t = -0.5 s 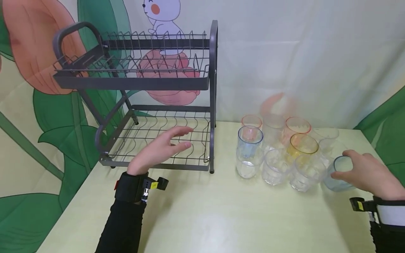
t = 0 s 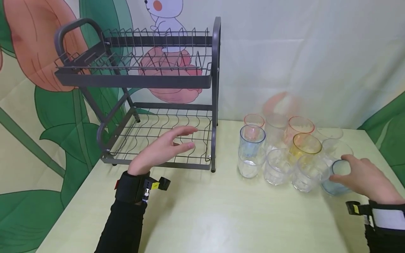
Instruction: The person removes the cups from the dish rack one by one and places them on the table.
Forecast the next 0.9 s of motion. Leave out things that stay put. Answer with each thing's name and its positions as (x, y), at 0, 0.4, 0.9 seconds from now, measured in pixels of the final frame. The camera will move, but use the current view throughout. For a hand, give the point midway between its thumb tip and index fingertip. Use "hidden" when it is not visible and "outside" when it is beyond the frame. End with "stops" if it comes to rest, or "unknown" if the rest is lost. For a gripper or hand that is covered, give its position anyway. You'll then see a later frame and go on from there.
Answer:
left hand: (192, 136) (193, 137) (190, 143)

